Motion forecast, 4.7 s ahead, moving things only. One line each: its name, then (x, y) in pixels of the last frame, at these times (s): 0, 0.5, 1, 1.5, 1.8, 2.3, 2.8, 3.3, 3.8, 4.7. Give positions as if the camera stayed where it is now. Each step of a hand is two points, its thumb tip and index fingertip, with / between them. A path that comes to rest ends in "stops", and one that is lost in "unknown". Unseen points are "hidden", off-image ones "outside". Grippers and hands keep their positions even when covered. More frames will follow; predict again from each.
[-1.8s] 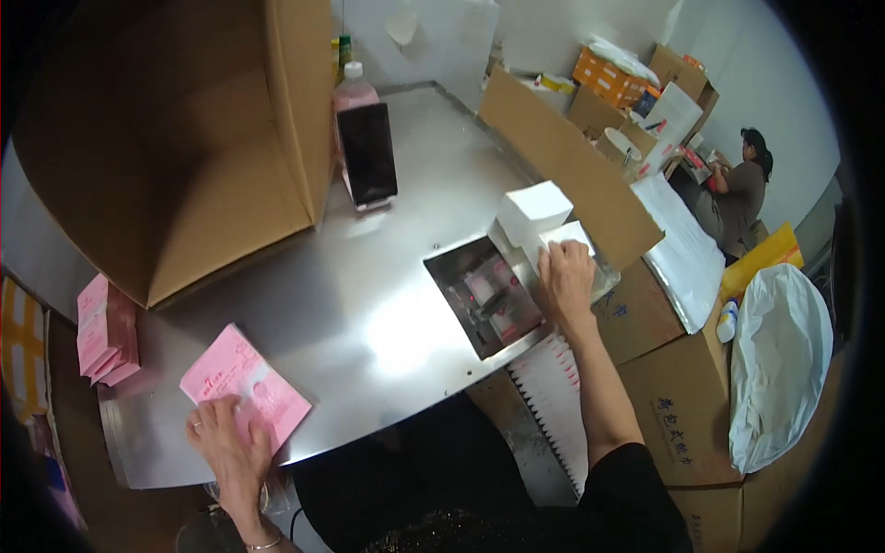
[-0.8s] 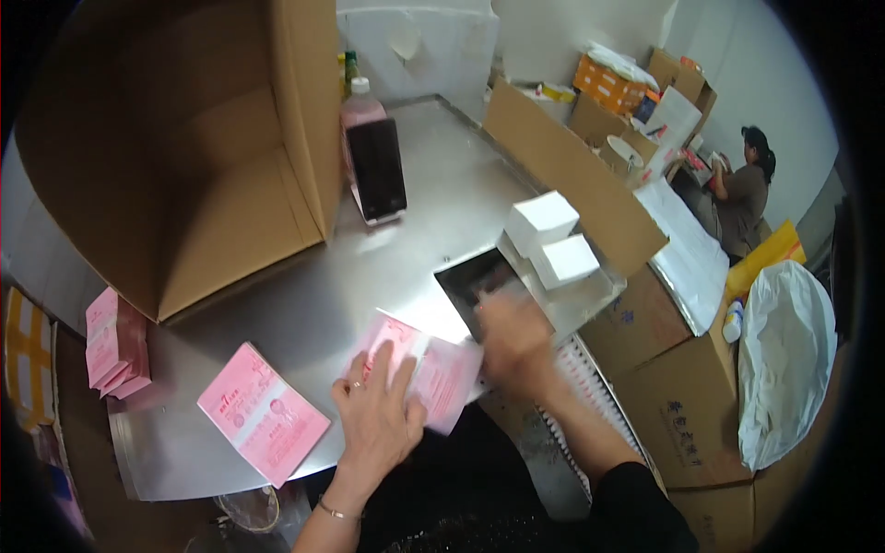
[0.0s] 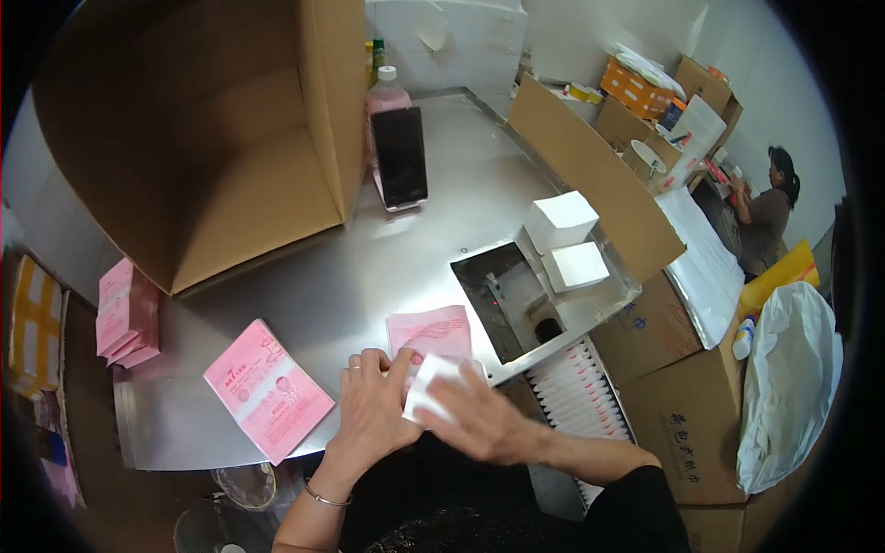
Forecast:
pink plastic tissue wrapper: (429, 346) (483, 301) (525, 303) hidden hidden hidden hidden hidden hidden hidden
pink plastic tissue wrapper: (268, 390) (268, 390) (256, 368) (427, 363) (424, 355) (421, 357) (428, 357) (421, 355) (486, 305) hidden
pink plastic tissue wrapper: hidden hidden hidden (256, 373) (256, 373) (256, 373) (256, 373) (256, 373) (256, 373) (315, 354)
small bunch of white tissues: hidden hidden (580, 259) (573, 260) (409, 363) (415, 363) (435, 389) hidden hidden hidden
small bunch of white tissues: hidden hidden hidden hidden (575, 263) (575, 263) (573, 262) (427, 395) hidden hidden
left hand: (418, 400)/(415, 353) (369, 435)/(353, 397) (260, 396)/(238, 367) (408, 404)/(414, 381) (438, 400)/(421, 347) (438, 388)/(415, 350) (436, 385)/(409, 365) (416, 400)/(412, 350) (385, 428)/(386, 390) (345, 397)/(339, 377)
right hand: (456, 398)/(440, 383) (495, 317)/(502, 322) (564, 271)/(570, 272) (558, 282)/(558, 257) (433, 375)/(422, 352) (558, 278)/(564, 271) (563, 275)/(564, 274) (437, 408)/(423, 389) (502, 307)/(503, 309) (580, 276)/(577, 259)

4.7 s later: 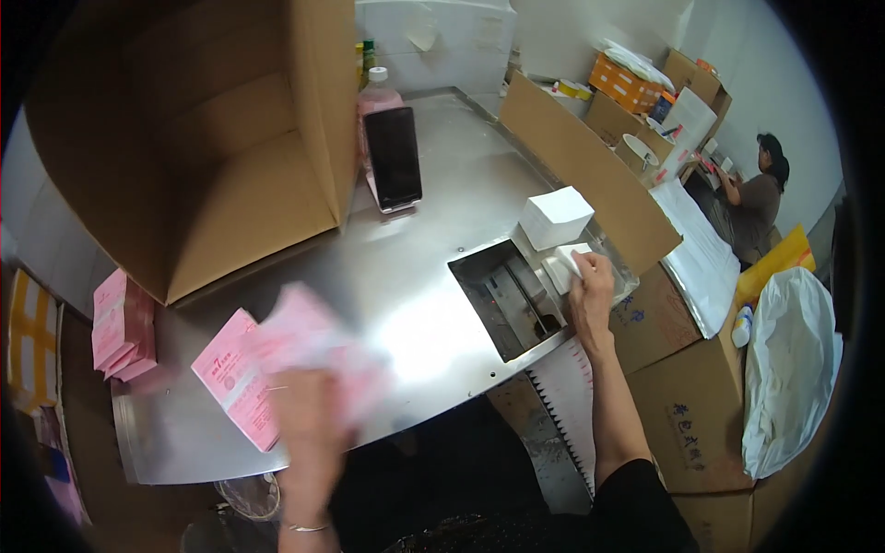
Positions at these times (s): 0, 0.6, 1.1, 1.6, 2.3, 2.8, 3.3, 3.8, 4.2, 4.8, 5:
pink plastic tissue wrapper: (315, 359) (416, 353) (419, 359) (431, 354) (532, 310) (532, 310) hidden hidden hidden hidden hidden
pink plastic tissue wrapper: (241, 377) (241, 377) (241, 377) (241, 377) (241, 377) (251, 373) (251, 372) (400, 361) (428, 346) (417, 359) (420, 358)
tall stack of white tissues: (556, 217) (556, 217) (556, 217) (556, 217) (556, 217) (556, 217) (556, 217) (556, 217) (556, 217) (540, 234) (553, 257)
small bunch of white tissues: (570, 264) (422, 348) hidden hidden hidden hidden hidden hidden hidden hidden hidden
small bunch of white tissues: hidden (571, 271) (573, 265) (436, 397) hidden hidden hidden hidden hidden hidden hidden
small bunch of white tissues: hidden hidden hidden (564, 274) (564, 274) (620, 188) (560, 204) (559, 205) (515, 256) (416, 356) (420, 355)
left hand: (346, 402)/(339, 381) (421, 391)/(405, 337) (446, 390)/(410, 354) (420, 408)/(413, 364) (277, 409)/(270, 391) (252, 394)/(247, 385) (252, 398)/(250, 393) (406, 386)/(411, 372) (443, 401)/(420, 347) (440, 388)/(426, 346) (441, 389)/(425, 348)
right hand: (576, 272)/(573, 255) (431, 384)/(423, 370) (562, 278)/(565, 276) (455, 408)/(436, 388) (533, 302)/(536, 282) (598, 213)/(601, 213) (540, 221)/(550, 224) (554, 228)/(553, 211) (436, 376)/(426, 351) (534, 250)/(542, 220) (544, 270)/(558, 240)

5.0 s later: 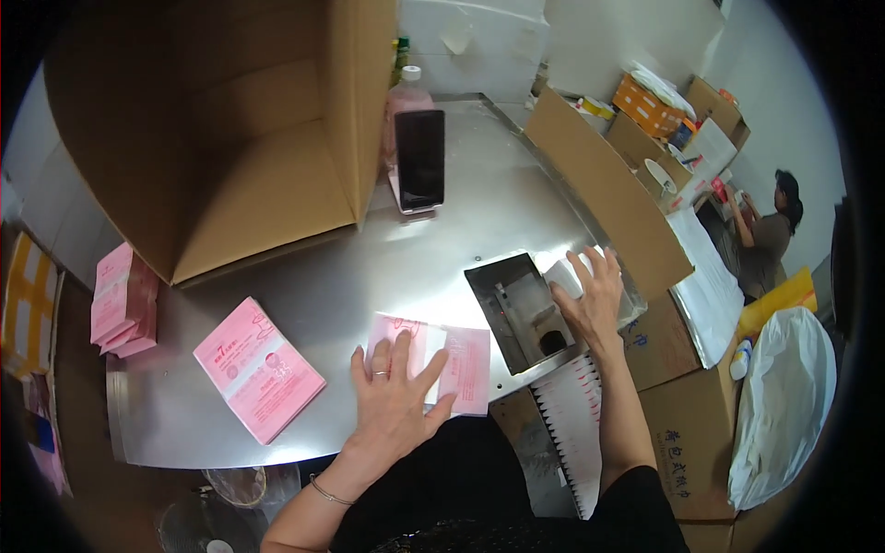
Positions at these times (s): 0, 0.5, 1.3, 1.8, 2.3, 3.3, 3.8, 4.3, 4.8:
pink plastic tissue wrapper: (430, 364) (425, 363) (428, 350) (511, 311) (538, 329) hidden hidden hidden hidden
pink plastic tissue wrapper: (259, 369) (259, 369) (259, 369) (259, 369) (260, 364) (442, 361) (435, 354) (424, 359) (435, 326)
small bunch of white tissues: hidden hidden hidden hidden (587, 264) (442, 361) (435, 357) hidden hidden
left hand: (447, 396)/(435, 355) (449, 405)/(412, 366) (432, 397)/(426, 341) (335, 434)/(341, 430) (259, 392)/(260, 377) (432, 399)/(424, 356) (450, 394)/(437, 355) (450, 396)/(414, 365) (439, 404)/(433, 349)
right hand: (558, 288)/(574, 259) (574, 272)/(576, 277) (425, 365)/(420, 343) (524, 321)/(519, 308) (577, 282)/(578, 276) (559, 296)/(567, 271) (573, 278)/(574, 283) (581, 285)/(579, 270) (432, 350)/(429, 323)

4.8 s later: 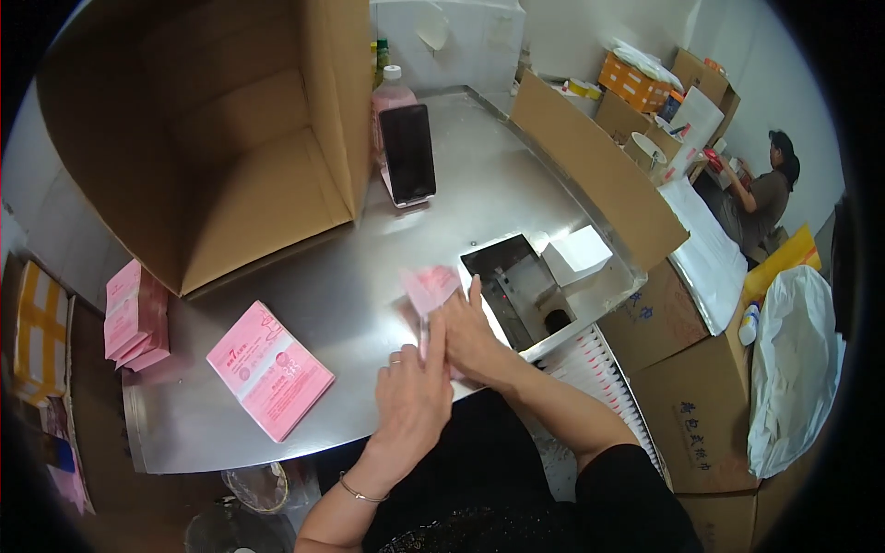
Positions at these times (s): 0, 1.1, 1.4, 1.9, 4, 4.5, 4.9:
pink plastic tissue wrapper: (270, 371) (456, 357) (431, 337) (418, 343) (538, 307) hidden hidden
pink plastic tissue wrapper: hidden (271, 372) (271, 372) (271, 372) (289, 352) (450, 343) (442, 341)
small bunch of white tissues: (581, 247) (476, 306) (436, 325) hidden hidden hidden hidden
small bunch of white tissues: hidden hidden hidden hidden (580, 247) (430, 350) (439, 350)
left hand: (446, 387)/(435, 333) (445, 396)/(442, 355) (452, 376)/(424, 329) (445, 374)/(414, 337) (288, 391)/(290, 381) (453, 388)/(433, 338) (459, 378)/(437, 340)
right hand: (437, 336)/(431, 310) (504, 348)/(489, 325) (424, 368)/(422, 352) (569, 261)/(572, 265) (574, 262)/(573, 263) (445, 363)/(439, 339) (569, 269)/(576, 258)

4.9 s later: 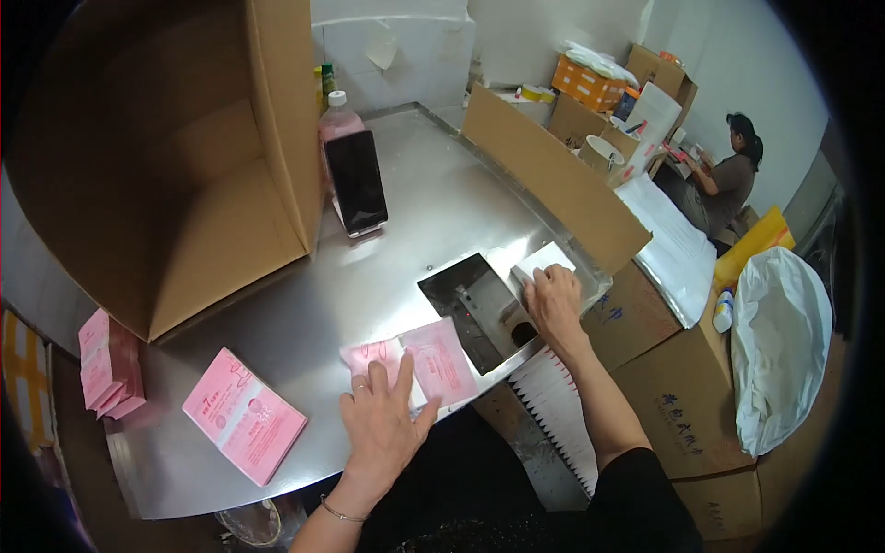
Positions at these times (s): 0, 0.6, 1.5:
pink plastic tissue wrapper: (409, 366) (429, 374) (491, 312)
small bunch of white tissues: (407, 377) (443, 395) hidden
left hand: (430, 403)/(403, 367) (429, 407)/(417, 381) (254, 454)/(247, 438)
right hand: (532, 281)/(539, 269) (533, 290)/(530, 268) (527, 289)/(530, 290)

